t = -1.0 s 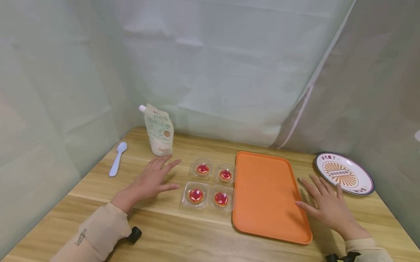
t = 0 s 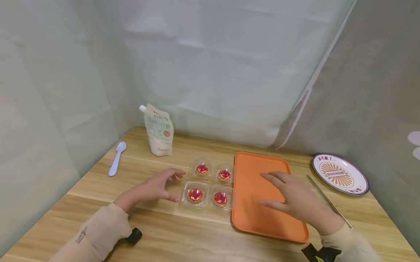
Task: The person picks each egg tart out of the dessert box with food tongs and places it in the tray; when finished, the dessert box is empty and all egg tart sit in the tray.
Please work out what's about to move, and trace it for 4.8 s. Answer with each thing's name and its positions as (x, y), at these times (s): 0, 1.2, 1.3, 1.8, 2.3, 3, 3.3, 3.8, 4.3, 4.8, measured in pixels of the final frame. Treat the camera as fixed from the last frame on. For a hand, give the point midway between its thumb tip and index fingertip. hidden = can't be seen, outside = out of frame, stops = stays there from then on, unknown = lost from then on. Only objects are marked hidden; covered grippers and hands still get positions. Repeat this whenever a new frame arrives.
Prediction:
left hand: (175, 187) (179, 197) (179, 197) (179, 196) (179, 195) (180, 195) (180, 195) (180, 194) (181, 190) (189, 190)
right hand: (254, 189) (196, 191) (194, 191) (186, 192) (184, 194) (184, 193) (184, 192) (183, 187) (190, 185) (196, 186)

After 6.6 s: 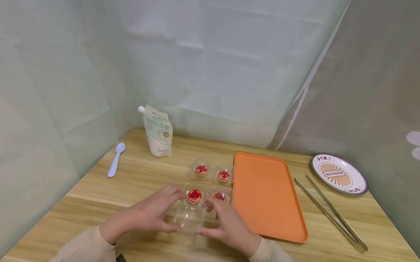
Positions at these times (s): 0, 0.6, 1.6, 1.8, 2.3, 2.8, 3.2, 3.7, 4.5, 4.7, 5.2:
clear plastic dessert box lid: (190, 216) (183, 222) stops
left hand: (177, 214) (168, 222) (168, 217) (171, 213) (184, 201) (195, 197) (204, 196) stops
right hand: (192, 215) (183, 223) (183, 222) (184, 220) (194, 211) (212, 196) (216, 196) (211, 196) (209, 194) (210, 192) (216, 189)

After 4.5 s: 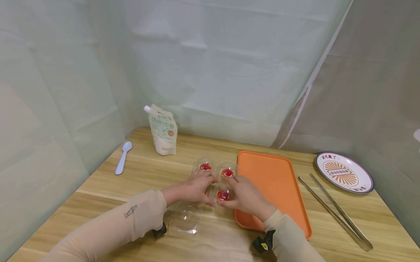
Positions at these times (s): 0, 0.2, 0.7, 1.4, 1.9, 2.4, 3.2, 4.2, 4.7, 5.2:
clear plastic dessert box lid: (224, 194) (225, 192) (223, 188) (225, 192) (225, 198) (224, 202) (223, 216) (221, 224) stops
left hand: (210, 195) (210, 195) (210, 193) (216, 193) (216, 198) (215, 202) (209, 216) (208, 223) (208, 222) (208, 218)
right hand: (213, 191) (214, 189) (220, 186) (223, 190) (224, 192) (226, 198) (224, 216) (221, 226) (222, 225) (222, 222)

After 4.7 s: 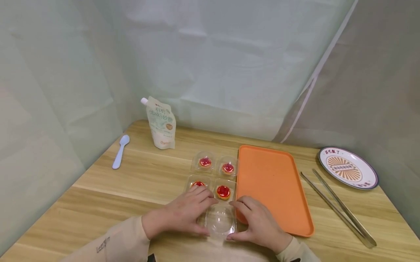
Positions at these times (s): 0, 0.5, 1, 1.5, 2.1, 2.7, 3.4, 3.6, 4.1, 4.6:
clear plastic dessert box lid: (205, 161) (205, 161) (205, 161) (205, 161) (205, 161) (204, 159) (201, 160) (201, 160) (202, 157) (204, 152)
left hand: (207, 219) (208, 216) (197, 189) (188, 164) (187, 158) (188, 162) stops
right hand: (221, 223) (222, 220) (227, 208) (223, 187) (210, 164) (196, 158) (189, 161) (189, 161) (191, 157) (195, 152)

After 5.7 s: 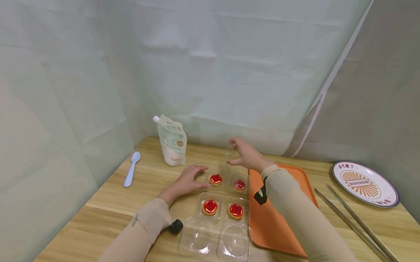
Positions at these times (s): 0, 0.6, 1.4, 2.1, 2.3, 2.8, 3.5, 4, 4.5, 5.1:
clear plastic dessert box lid: (224, 155) (221, 156) (218, 163) stops
left hand: (202, 177) (202, 178) (202, 178) (202, 177) (202, 176) (205, 173) (218, 178) (223, 182) stops
right hand: (221, 152) (216, 155) (215, 160) (216, 161) (216, 160) (222, 158) (226, 170) (230, 179) (227, 182) (227, 181)

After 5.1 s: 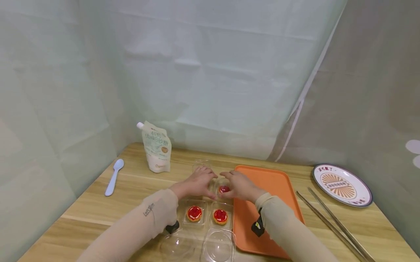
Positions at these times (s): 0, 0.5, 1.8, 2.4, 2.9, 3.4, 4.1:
clear plastic dessert box lid: (224, 188) (223, 186) (240, 176) (242, 169) (235, 164) (227, 168) (226, 171)
right hand: (212, 186) (213, 186) (226, 175) (228, 168) (224, 164) (223, 166) (222, 169)

